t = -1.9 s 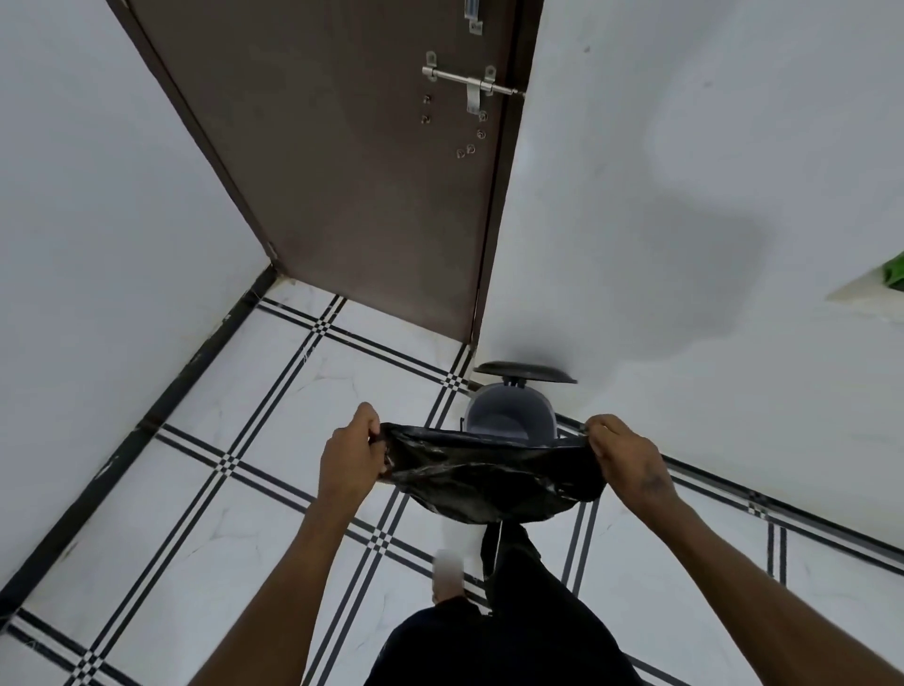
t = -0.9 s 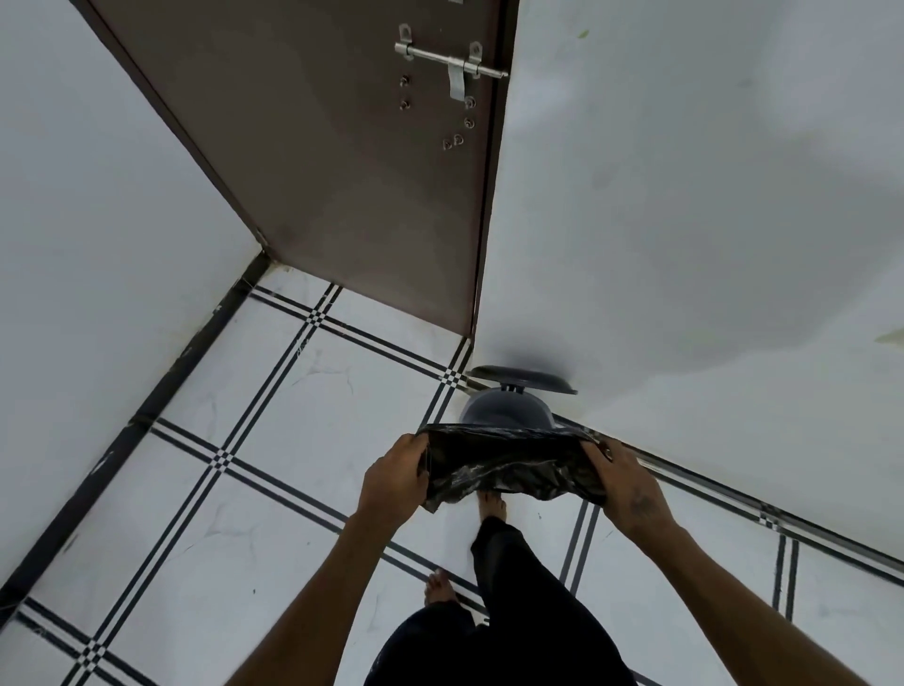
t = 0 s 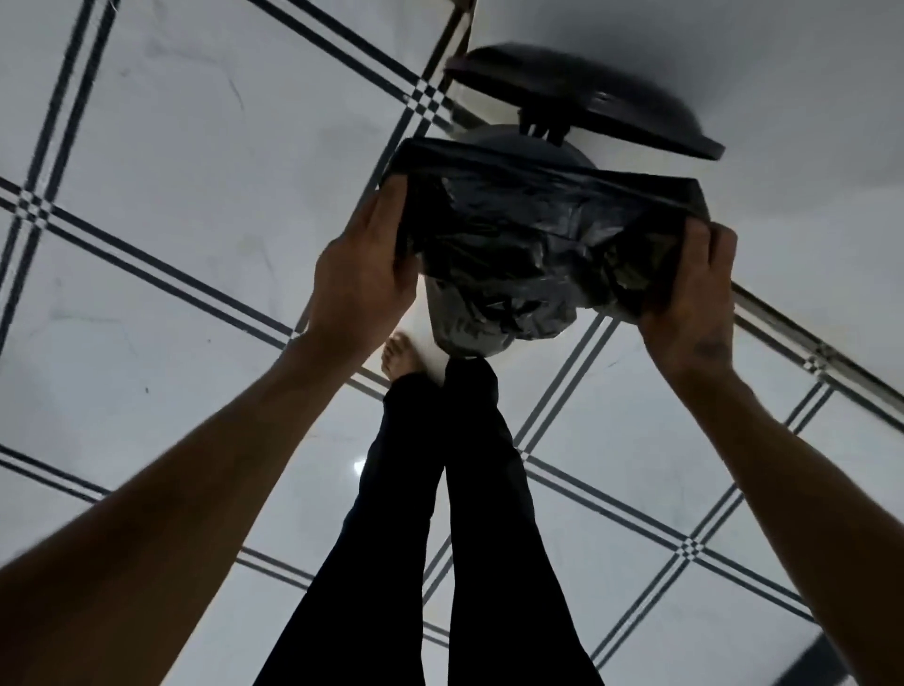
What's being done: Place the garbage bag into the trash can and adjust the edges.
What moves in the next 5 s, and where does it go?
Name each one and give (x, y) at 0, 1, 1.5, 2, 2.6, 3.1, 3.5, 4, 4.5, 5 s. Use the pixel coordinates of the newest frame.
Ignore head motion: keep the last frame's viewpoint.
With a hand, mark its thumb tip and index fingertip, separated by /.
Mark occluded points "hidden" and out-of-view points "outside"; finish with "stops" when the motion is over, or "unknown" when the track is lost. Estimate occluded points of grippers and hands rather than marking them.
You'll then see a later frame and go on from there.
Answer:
black plastic garbage bag: (537, 238) (523, 224) (516, 211) (509, 198) (509, 218) stops
left hand: (409, 244)/(403, 173) (431, 172)/(449, 160) unknown
right hand: (651, 287)/(679, 223) (613, 230)/(603, 202) unknown

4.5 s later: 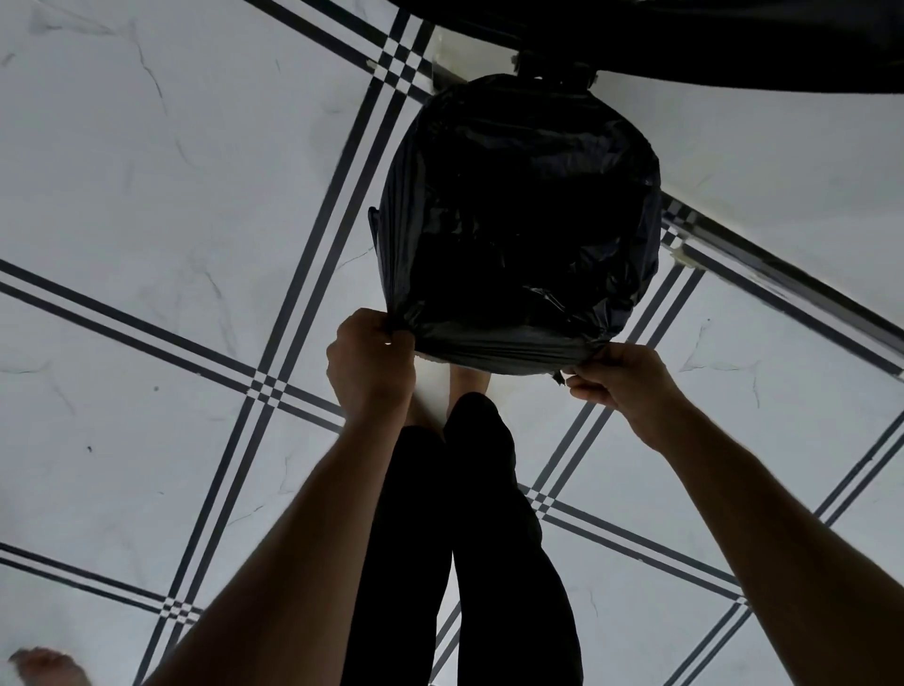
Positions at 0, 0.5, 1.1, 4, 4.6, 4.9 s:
left hand: (394, 332)/(394, 322) (395, 337)/(404, 330) (371, 237)/(366, 245) (548, 250)/(525, 244) (499, 240)/(501, 186) (474, 188)/(450, 101)
right hand: (571, 367)/(569, 366) (574, 362)/(571, 352) (593, 343)/(582, 325) (636, 249)/(630, 237) (633, 244)/(625, 233) (655, 209)/(648, 212)

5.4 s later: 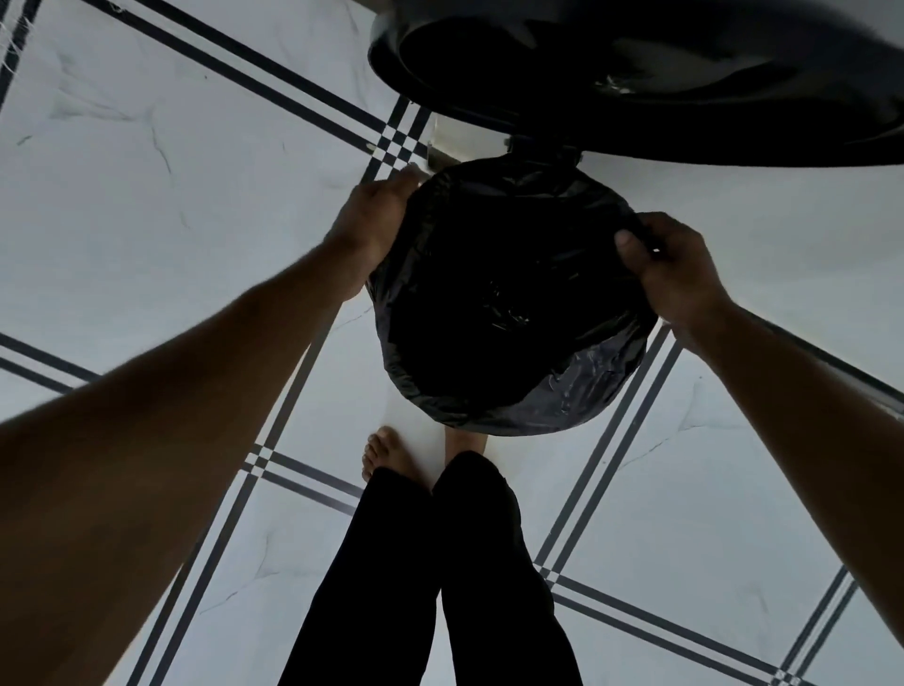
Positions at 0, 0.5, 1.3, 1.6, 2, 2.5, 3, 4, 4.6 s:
curved black trash can handle: hidden hidden (486, 470) (488, 469) (489, 468) (487, 471) (487, 471) (486, 467) (493, 442)
left hand: (421, 165)/(435, 209) (368, 293)/(392, 269) (362, 391)/(382, 367) (378, 379)/(393, 350) (364, 328)/(387, 323) (377, 327)/(390, 322) (385, 324)/(391, 337) (373, 353)/(388, 328) (372, 338)/(386, 326)
right hand: (619, 234)/(613, 233) (656, 326)/(630, 301) (658, 354)/(631, 367) (654, 348)/(628, 366) (652, 341)/(632, 357) (636, 351)/(627, 352) (641, 350)/(635, 351) (650, 363)/(637, 339) (631, 366)/(618, 341)

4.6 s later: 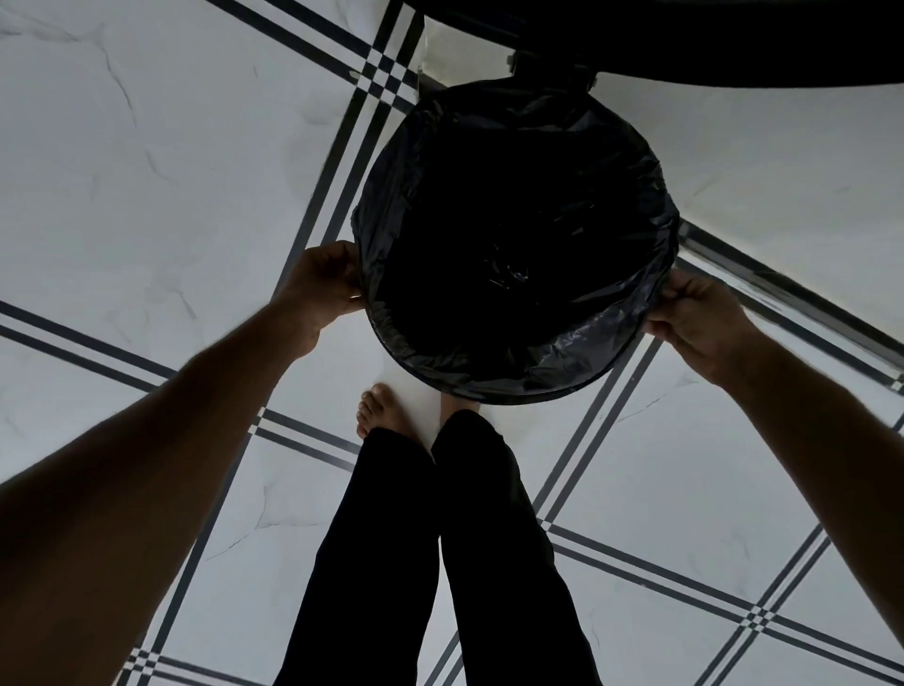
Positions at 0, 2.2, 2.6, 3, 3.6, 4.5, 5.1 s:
black plastic garbage bag: (514, 240) (514, 244) (512, 248) (535, 240) (517, 240) stops
left hand: (359, 291)/(373, 277) (533, 257)/(512, 249) (548, 211)/(536, 212) (434, 177)/(425, 103) (371, 179)/(387, 184) (365, 264)/(400, 278) (353, 290)/(388, 296)
right hand: (635, 320)/(623, 293) (647, 259)/(640, 239) (646, 260)/(639, 229) (658, 200)/(661, 167) (673, 139)/(635, 156) (646, 288)/(620, 289) (656, 285)/(627, 291)

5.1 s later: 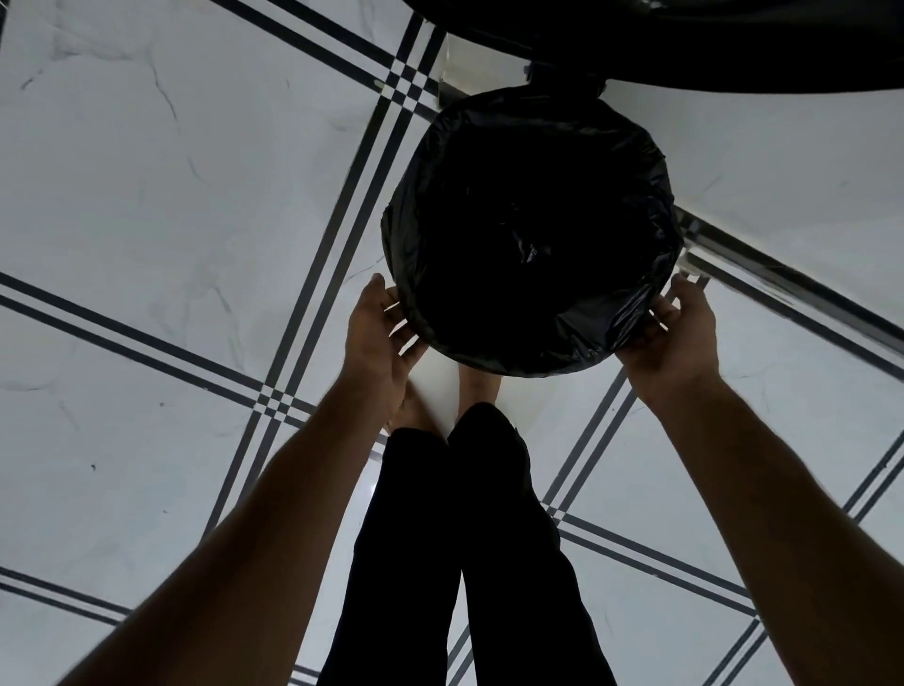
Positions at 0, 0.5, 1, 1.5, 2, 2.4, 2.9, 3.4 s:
black plastic garbage bag: (531, 232) (529, 232) (530, 231) (527, 230) (526, 232) (547, 243) (547, 243) hidden
round black trash can lid: (664, 38) (664, 38) (664, 38) (664, 38) (664, 38) (664, 38) outside (560, 225)
left hand: (382, 282)/(412, 288) (380, 292)/(419, 301) (408, 312)/(434, 317) (392, 316)/(432, 320) (376, 307)/(427, 318) (359, 279)/(372, 282) outside (456, 341)/(453, 302)
right hand: (661, 276)/(634, 282) (663, 310)/(603, 321) (630, 315)/(611, 312) (643, 319)/(617, 315) (673, 309)/(620, 314) (726, 299)/(712, 294) outside (693, 349)/(684, 323)

